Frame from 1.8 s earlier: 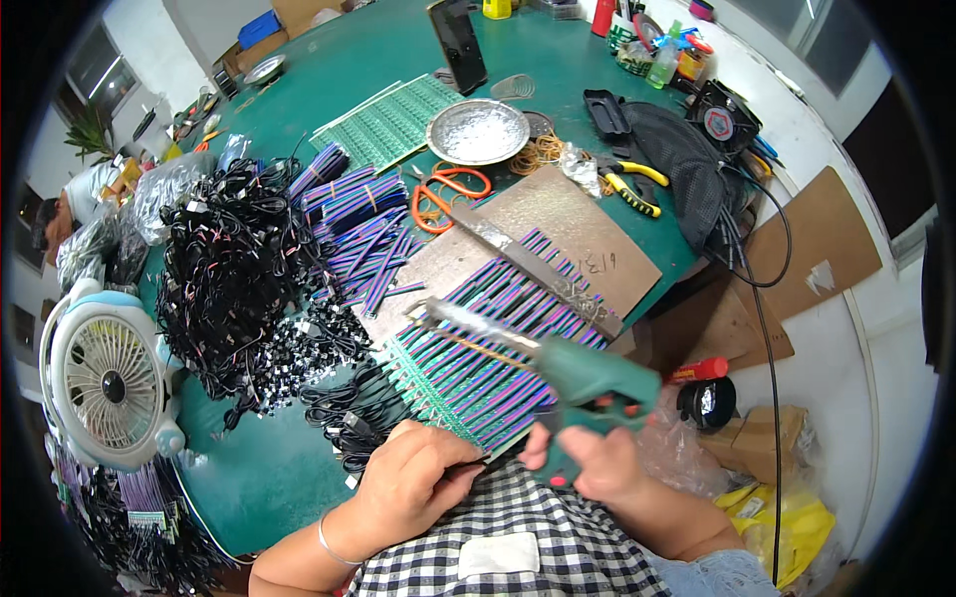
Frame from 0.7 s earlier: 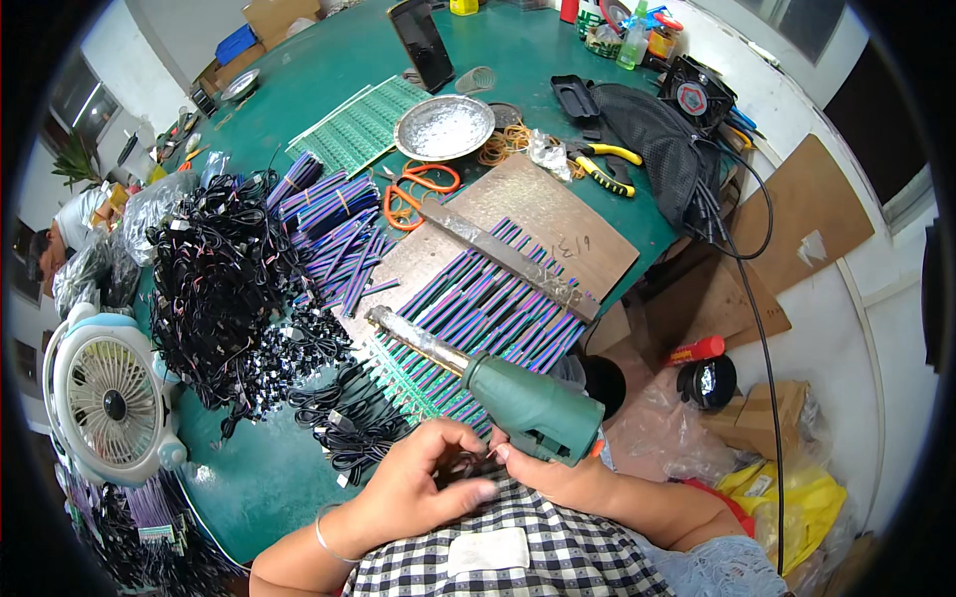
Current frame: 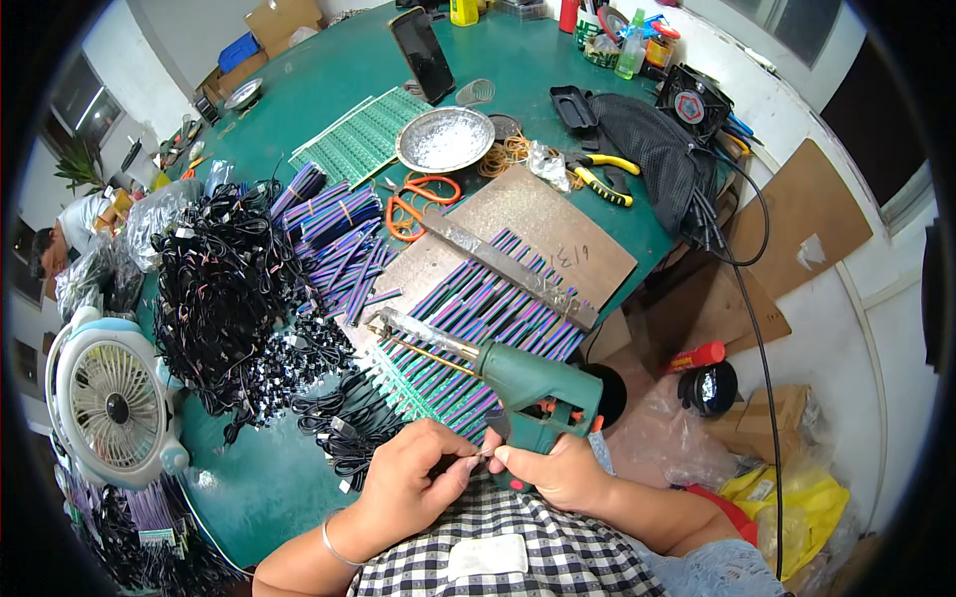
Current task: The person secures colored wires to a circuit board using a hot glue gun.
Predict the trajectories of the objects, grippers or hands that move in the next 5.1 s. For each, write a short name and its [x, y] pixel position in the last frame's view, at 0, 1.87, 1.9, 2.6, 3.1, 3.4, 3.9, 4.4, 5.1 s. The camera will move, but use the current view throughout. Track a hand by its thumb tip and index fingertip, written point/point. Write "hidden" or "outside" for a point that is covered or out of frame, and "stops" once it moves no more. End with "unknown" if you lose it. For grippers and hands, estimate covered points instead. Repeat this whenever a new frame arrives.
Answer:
green soldering gun: [532, 385] [626, 491] [626, 491] [633, 490] [631, 491] [633, 493] [648, 486] [636, 494] [662, 454]
left hand: [471, 465]/[466, 455] [443, 479]/[455, 462] stops
right hand: [494, 453]/[487, 443] [598, 524]/[594, 488] [599, 525]/[593, 488] [604, 517]/[602, 491] [605, 518]/[602, 494] [603, 520]/[601, 493] [609, 518]/[608, 496] [607, 525]/[602, 497] [630, 484]/[617, 456]

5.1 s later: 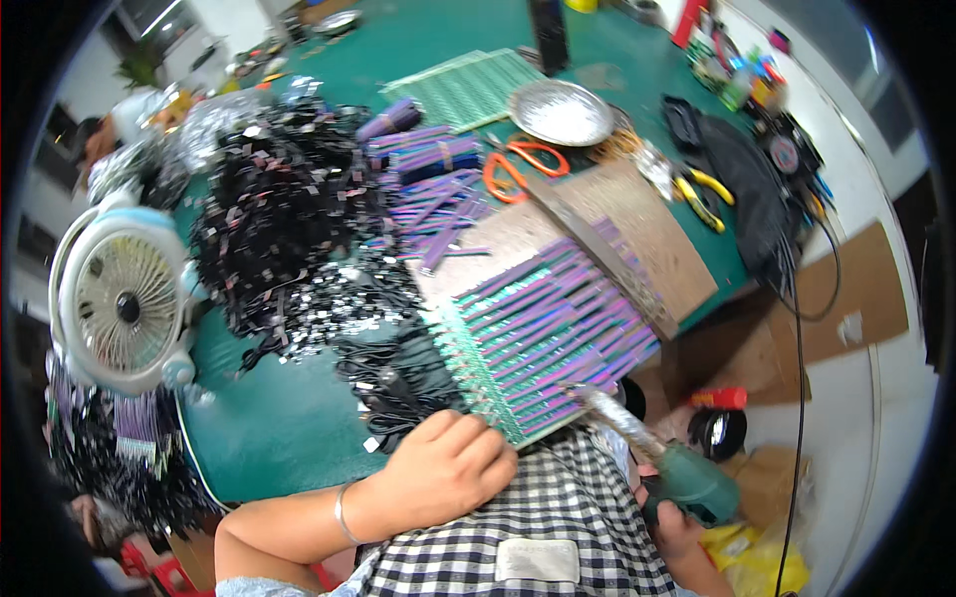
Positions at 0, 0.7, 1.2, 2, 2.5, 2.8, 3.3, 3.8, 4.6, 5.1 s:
green soldering gun: [693, 481] [712, 436] [699, 453] [688, 479] [665, 503] [658, 502] [655, 502] [647, 505] [677, 481] [676, 478]
left hand: [489, 474]/[499, 457] [414, 399]/[417, 384] [272, 281]/[270, 275] [477, 453]/[496, 435] [476, 453]/[492, 436] [470, 451]/[492, 438] [470, 450]/[491, 436] [478, 454]/[491, 435] [469, 447]/[485, 433] [454, 453]/[472, 439]
right hand: [657, 504]/[649, 473] [685, 465]/[669, 431] [659, 481]/[662, 429] [660, 503]/[640, 469] [620, 526]/[627, 500] [624, 528]/[626, 500] [621, 523]/[623, 502] [618, 523]/[622, 498] [629, 508]/[636, 482] [631, 504]/[636, 481]

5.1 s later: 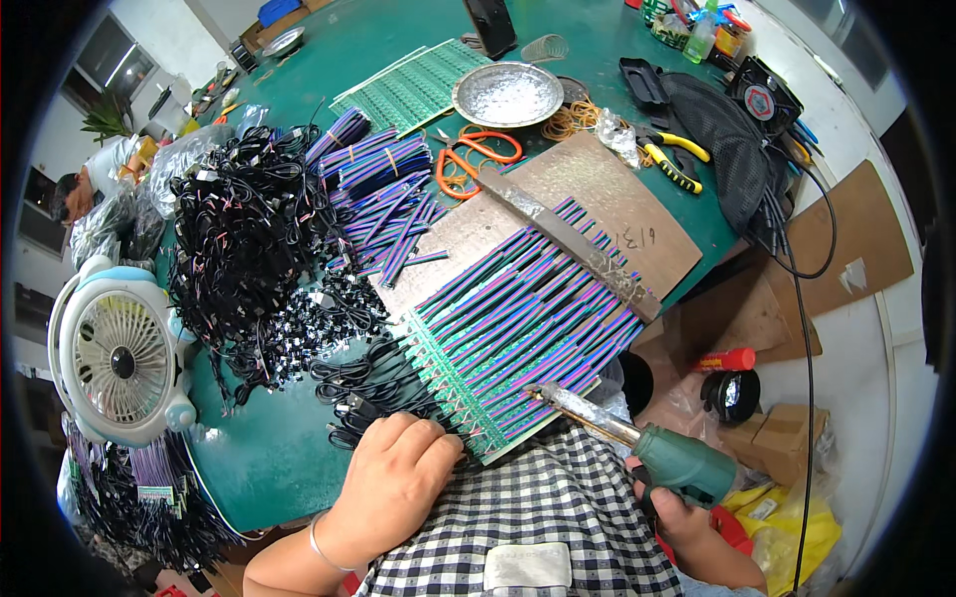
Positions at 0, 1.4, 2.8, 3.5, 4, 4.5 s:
green soldering gun: [681, 463] [572, 386] [682, 484] [664, 498] [656, 491] [651, 495]
left hand: [444, 462]/[457, 447] [476, 434]/[475, 430] [465, 469]/[482, 447] [466, 471]/[484, 447] [471, 470]/[477, 451] [474, 468]/[478, 452]
right hand: [637, 493]/[640, 469] [539, 438]/[528, 361] [650, 522]/[642, 462] [629, 533]/[630, 487] [628, 511]/[625, 480] [625, 524]/[624, 487]

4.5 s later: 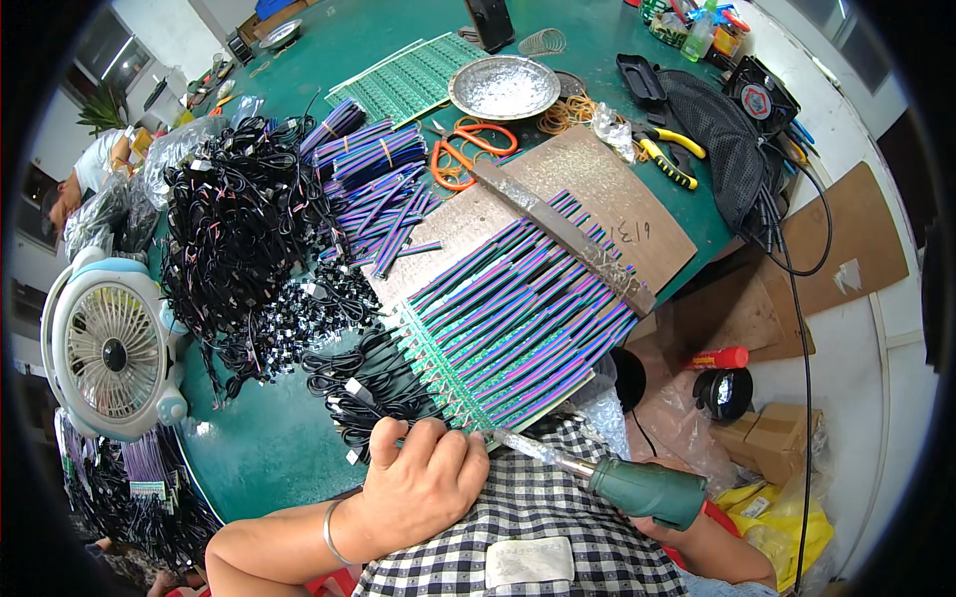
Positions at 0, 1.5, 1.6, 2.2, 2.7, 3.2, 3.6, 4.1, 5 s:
green soldering gun: [644, 490] [664, 469] [667, 464] [707, 429] [714, 404] [717, 408] [747, 378] [732, 338] [724, 309]
circuit board strip with colored wires and black cables: [456, 375] [456, 375] [456, 375] [443, 363] [437, 349] [444, 345] [288, 302] [60, 379] [150, 473]
left hand: [466, 462]/[470, 446] [464, 457]/[469, 443] [457, 460]/[472, 441] [454, 431]/[476, 398] [449, 408]/[456, 385] [453, 414]/[453, 395] [270, 322]/[245, 337] [73, 433]/[65, 443] [143, 491]/[130, 469]
right hand: [619, 518]/[617, 481] [629, 498]/[621, 466] [629, 495]/[623, 463] [690, 465]/[669, 417] [705, 441]/[674, 406] [703, 441]/[673, 406] [738, 412]/[711, 366] [722, 373]/[683, 336] [720, 340]/[688, 309]

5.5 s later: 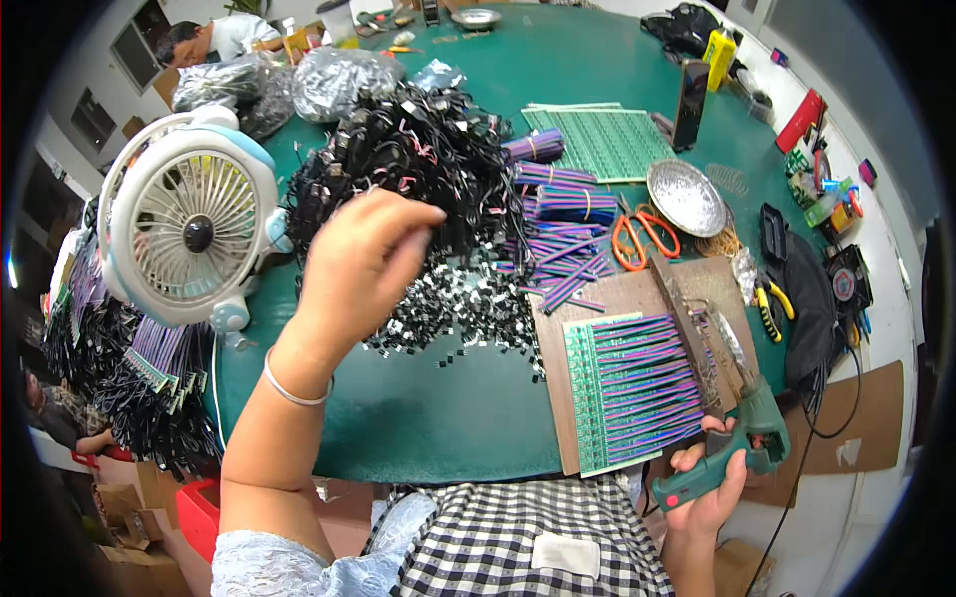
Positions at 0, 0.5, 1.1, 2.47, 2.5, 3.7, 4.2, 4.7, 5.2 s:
green soldering gun: [757, 422] [696, 299] [683, 326] [726, 415] [716, 416] [631, 398] [712, 448] [678, 501] [663, 497]
green circuit board with colored wires: [615, 391] [608, 392] [588, 405] [596, 399] stops
small black component: hidden hidden hidden [538, 437] [538, 437] [569, 455] [538, 410] [535, 378] [540, 378]
left hand: [420, 238]/[432, 221] [505, 331]/[518, 298] [478, 347]/[489, 335] [528, 444]/[545, 434] [528, 443]/[543, 431] [548, 460]/[561, 447] [521, 416]/[521, 407] [519, 385]/[518, 379] [524, 385]/[519, 380]
right hand: [743, 452]/[729, 417] [686, 335]/[672, 303] [670, 368]/[651, 325] [710, 451]/[657, 429] [698, 454]/[637, 443] [573, 453]/[574, 443] [636, 473]/[623, 453] [615, 513]/[624, 490] [614, 509]/[617, 499]

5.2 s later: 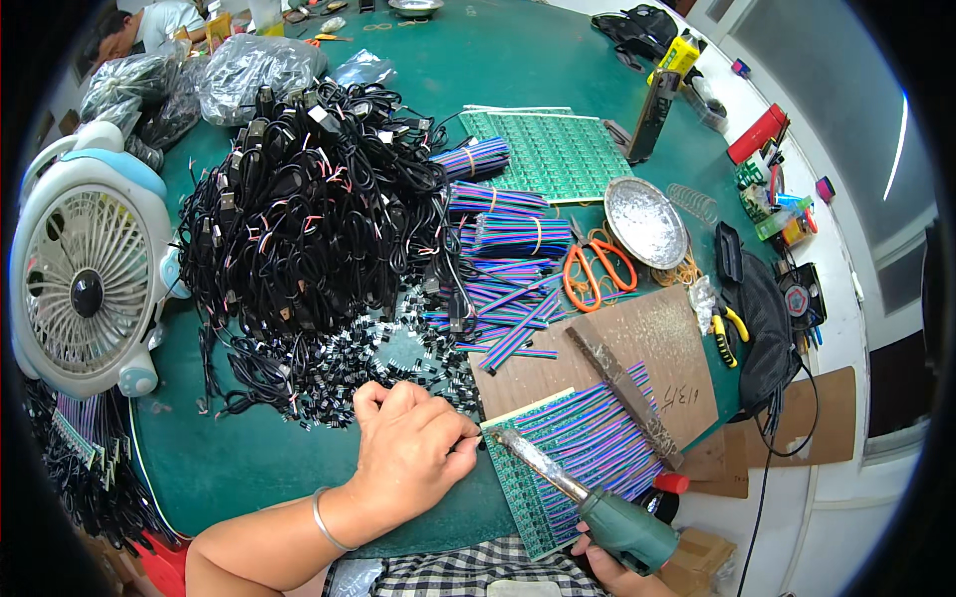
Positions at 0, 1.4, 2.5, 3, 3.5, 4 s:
green soldering gun: [624, 530] [622, 538] [650, 514] [643, 516] [634, 523] [615, 537]
left hand: [468, 442]/[462, 439] [469, 443]/[463, 438] [402, 416]/[404, 409] [449, 418]/[450, 412] [453, 461]/[473, 452] [461, 461]/[476, 452]
right hand: [575, 545]/[577, 535] [569, 554]/[584, 528] [599, 537]/[607, 514] [593, 536]/[608, 503] [592, 545]/[603, 505] [582, 558]/[583, 525]

